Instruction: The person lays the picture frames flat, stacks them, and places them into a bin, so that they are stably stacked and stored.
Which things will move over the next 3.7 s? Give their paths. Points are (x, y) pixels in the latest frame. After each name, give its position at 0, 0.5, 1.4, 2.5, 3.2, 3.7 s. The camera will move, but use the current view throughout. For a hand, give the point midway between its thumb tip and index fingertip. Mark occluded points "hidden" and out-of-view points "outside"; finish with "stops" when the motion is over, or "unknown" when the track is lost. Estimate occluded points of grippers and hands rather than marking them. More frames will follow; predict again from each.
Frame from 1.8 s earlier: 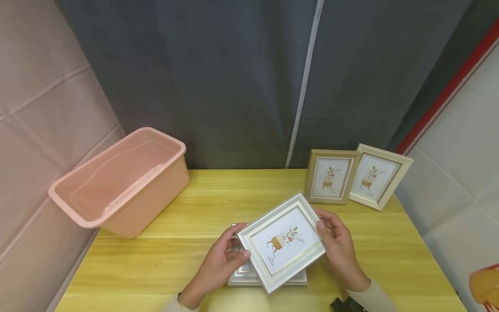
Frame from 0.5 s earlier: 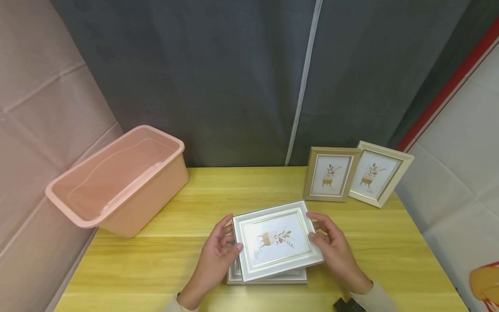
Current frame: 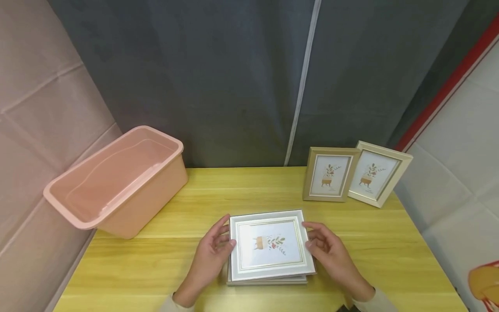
right hand: (305, 235) (300, 242) (298, 244) (311, 220) (327, 197) (335, 183)

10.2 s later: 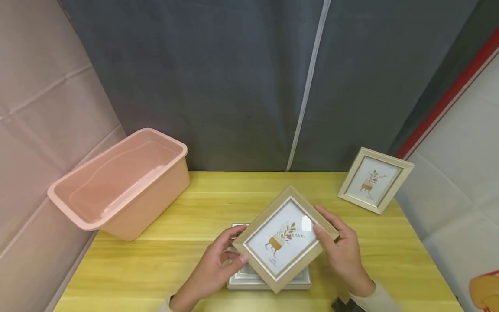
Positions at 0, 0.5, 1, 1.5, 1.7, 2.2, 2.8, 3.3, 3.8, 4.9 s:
tan wooden picture frame: (284, 238) (283, 234) (279, 235) (274, 241) (272, 242) (267, 247) (267, 250) stops
left hand: (247, 243) (242, 240) (239, 238) (234, 233) (232, 233) (230, 234) (230, 237) (231, 237) (232, 239) (235, 242)
right hand: (318, 218) (318, 218) (314, 222) (310, 227) (307, 229) (303, 236) (300, 240) (301, 241) (301, 245) (307, 238)

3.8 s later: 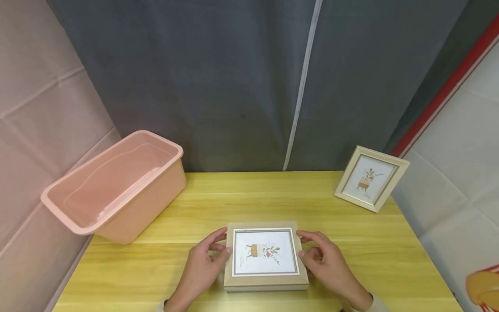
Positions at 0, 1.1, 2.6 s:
right hand: (298, 245) (303, 238) (366, 180)

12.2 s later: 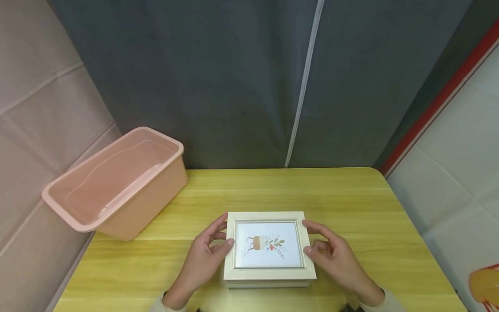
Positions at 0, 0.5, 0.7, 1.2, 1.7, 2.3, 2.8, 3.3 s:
left hand: (230, 228) (231, 233) (231, 234) (232, 236) (231, 236) (221, 233) (187, 227) (139, 224)

